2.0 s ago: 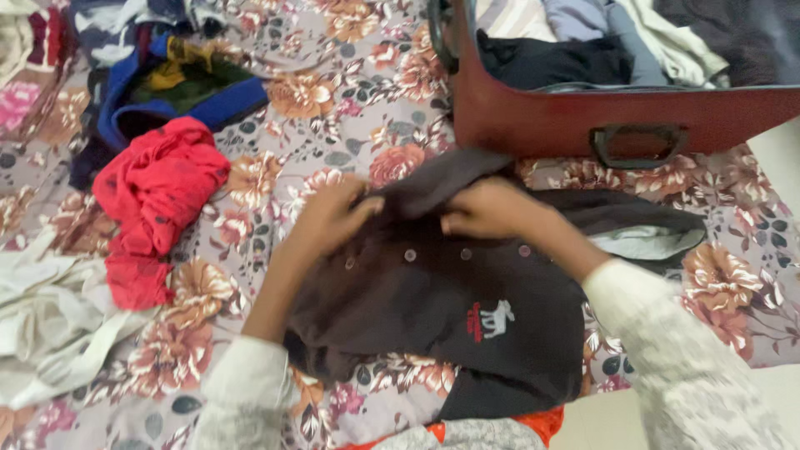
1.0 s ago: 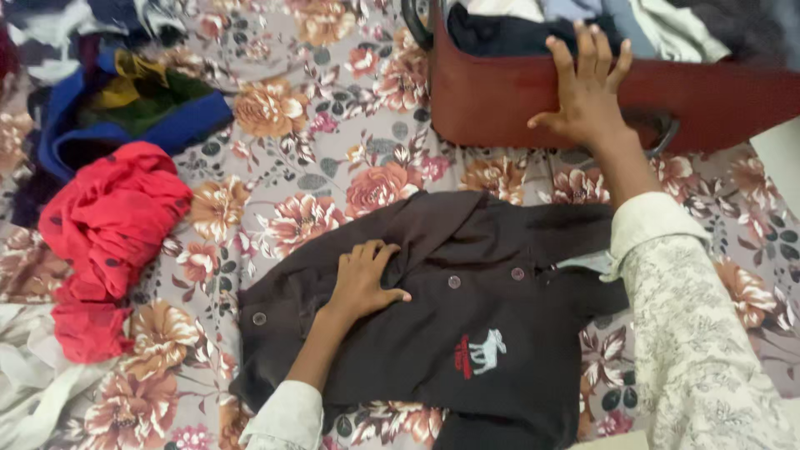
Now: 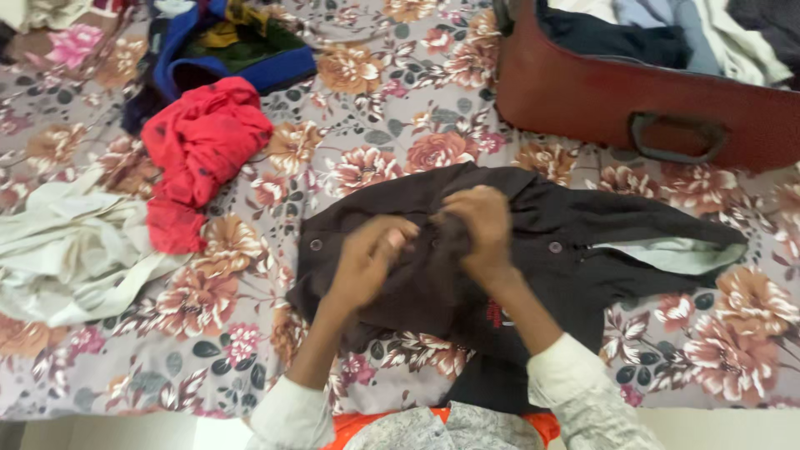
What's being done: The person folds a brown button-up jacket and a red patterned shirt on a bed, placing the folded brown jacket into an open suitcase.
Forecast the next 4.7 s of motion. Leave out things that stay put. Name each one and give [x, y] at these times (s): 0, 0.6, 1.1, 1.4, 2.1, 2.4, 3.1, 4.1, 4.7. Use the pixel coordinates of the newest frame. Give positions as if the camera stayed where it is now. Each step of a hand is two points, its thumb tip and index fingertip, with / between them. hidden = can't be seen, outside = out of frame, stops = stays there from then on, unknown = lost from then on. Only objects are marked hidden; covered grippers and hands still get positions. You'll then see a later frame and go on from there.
dark brown button-up hooded jacket: [469, 265] [474, 254] [466, 245] [467, 259] [460, 266] [468, 267] [479, 266] [476, 258] [482, 249]
left hand: [399, 236]/[401, 227] [320, 160]/[315, 152] [335, 245]/[296, 217] [308, 290]/[280, 266] [460, 150]/[476, 156] [474, 174]/[486, 181] [501, 112]/[500, 102] [478, 89]/[472, 85] [453, 87]/[449, 80]
right hand: [440, 222]/[451, 208] [603, 175]/[551, 176] [685, 39]/[625, 51] [629, 8]/[608, 15] [527, 192]/[523, 139] [546, 206]/[530, 168] [597, 157]/[569, 158] [510, 129]/[529, 107] [485, 81]/[501, 74]

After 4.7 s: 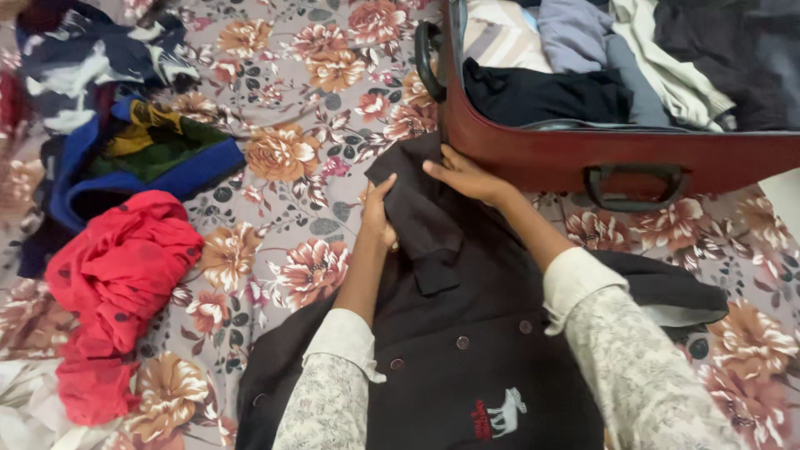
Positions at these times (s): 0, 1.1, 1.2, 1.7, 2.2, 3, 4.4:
left hand: [394, 178]/[389, 165] [399, 153]/[390, 149] [386, 155]/[372, 147] [395, 160]/[386, 136] [414, 192]/[411, 176] [475, 255]/[461, 221] [482, 249]/[496, 216]
right hand: [427, 165]/[444, 146] [439, 143]/[447, 125] [431, 147]/[446, 129] [431, 168]/[394, 121] [467, 173]/[463, 168] [520, 248]/[513, 214] [518, 233]/[512, 210]

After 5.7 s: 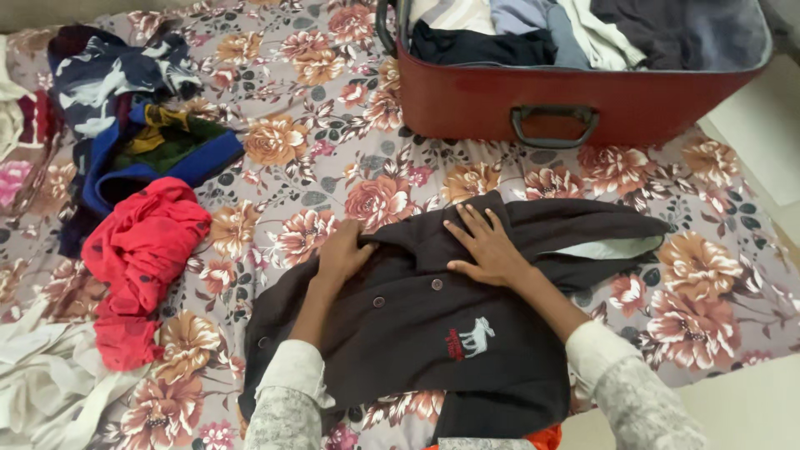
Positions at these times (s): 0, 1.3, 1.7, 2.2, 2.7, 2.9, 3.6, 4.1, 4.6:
left hand: [376, 245]/[362, 228] [290, 332]/[285, 300] [256, 312]/[254, 302] [266, 298]/[281, 316] [242, 282]/[244, 282] [240, 272]/[238, 274] [259, 321]/[258, 300] [297, 324]/[298, 303] [272, 335]/[273, 317]
right hand: [449, 266]/[446, 222] [382, 282]/[372, 273] [366, 307]/[358, 277] [333, 299]/[327, 289] [327, 306]/[318, 281] [330, 271]/[324, 265] [380, 301]/[379, 281] [454, 262]/[456, 239] [514, 215]/[534, 206]

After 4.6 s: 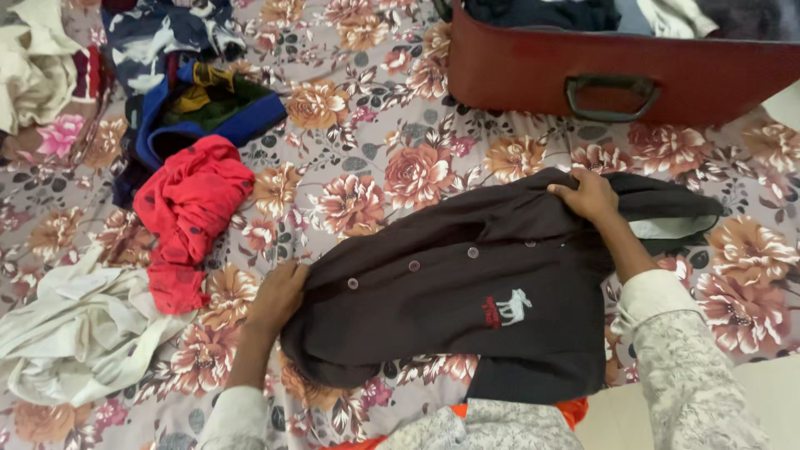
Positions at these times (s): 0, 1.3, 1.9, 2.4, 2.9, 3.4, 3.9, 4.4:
dark brown button-up hooded jacket: [469, 278] [471, 269] [470, 272] [472, 279] [478, 276] [476, 274] [473, 268] [471, 262]
left hand: [302, 291]/[304, 273] [390, 244]/[383, 233] [381, 247]/[376, 231] [348, 256]/[351, 243] [325, 293]/[310, 270] [290, 268]/[286, 259] [399, 360]/[393, 349] [505, 399]/[488, 369]
right hand: [550, 189]/[572, 181] [448, 239]/[445, 222] [442, 238]/[445, 229] [469, 233]/[460, 228] [468, 255]/[463, 241] [463, 255]/[463, 234] [564, 343]/[573, 324] [583, 373]/[609, 369]

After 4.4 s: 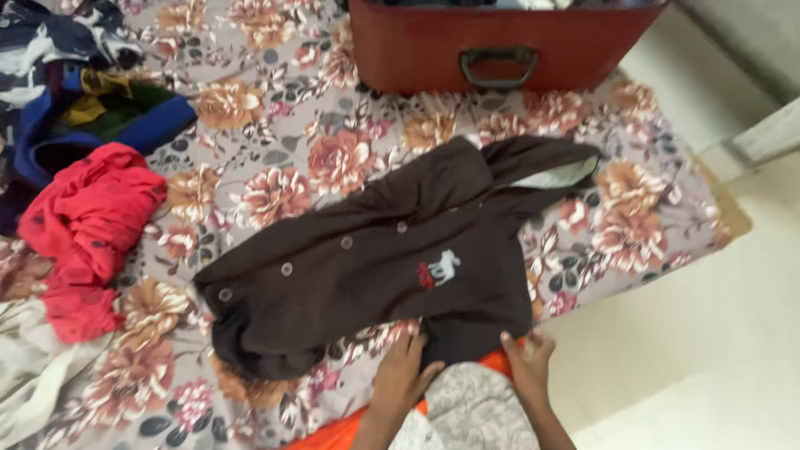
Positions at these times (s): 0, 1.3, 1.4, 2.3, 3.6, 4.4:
left hand: [442, 370]/[424, 345] [408, 295]/[416, 292] [396, 307]/[420, 312] [505, 439]/[502, 409] [461, 376]/[471, 345] [476, 427]/[484, 390]
right hand: [509, 340]/[530, 333] [506, 387]/[486, 381] [535, 396]/[514, 383] [556, 381]/[581, 350] [547, 331]/[525, 323] [564, 378]/[536, 385]

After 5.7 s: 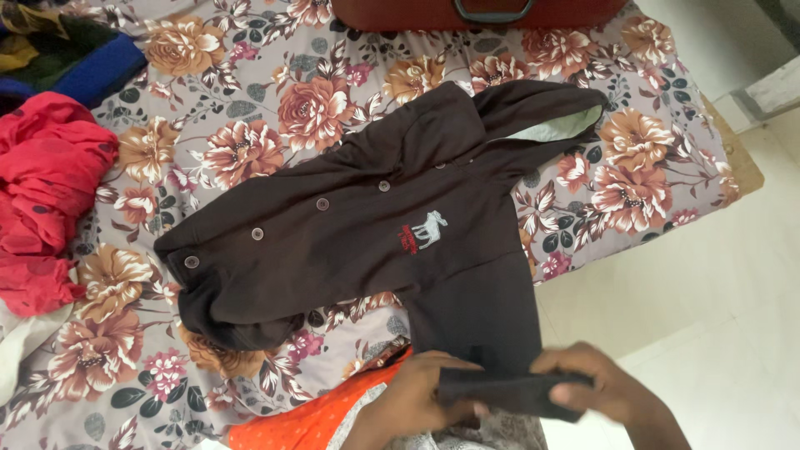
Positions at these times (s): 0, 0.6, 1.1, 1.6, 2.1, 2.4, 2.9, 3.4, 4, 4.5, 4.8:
dark brown button-up hooded jacket: [382, 215] [381, 212] [381, 216] [381, 210] [381, 215] [382, 213] [374, 203] stops
left hand: [487, 420]/[481, 373] [447, 286]/[451, 276] [434, 274]/[402, 242] [452, 274]/[432, 230] [459, 325]/[443, 271] [432, 331]/[442, 291] [422, 214]/[414, 215] [417, 216]/[386, 179] [346, 256]/[336, 260] [354, 286]/[340, 256] [321, 275]/[322, 259]
right hand: [553, 389]/[541, 375] [511, 274]/[516, 245] [477, 257]/[494, 222] [474, 275]/[482, 235] [480, 303]/[481, 258] [499, 323]/[483, 296] [483, 205]/[479, 199] [453, 185]/[465, 149] [405, 258]/[402, 201] [379, 257]/[379, 242] [373, 251]/[387, 242]

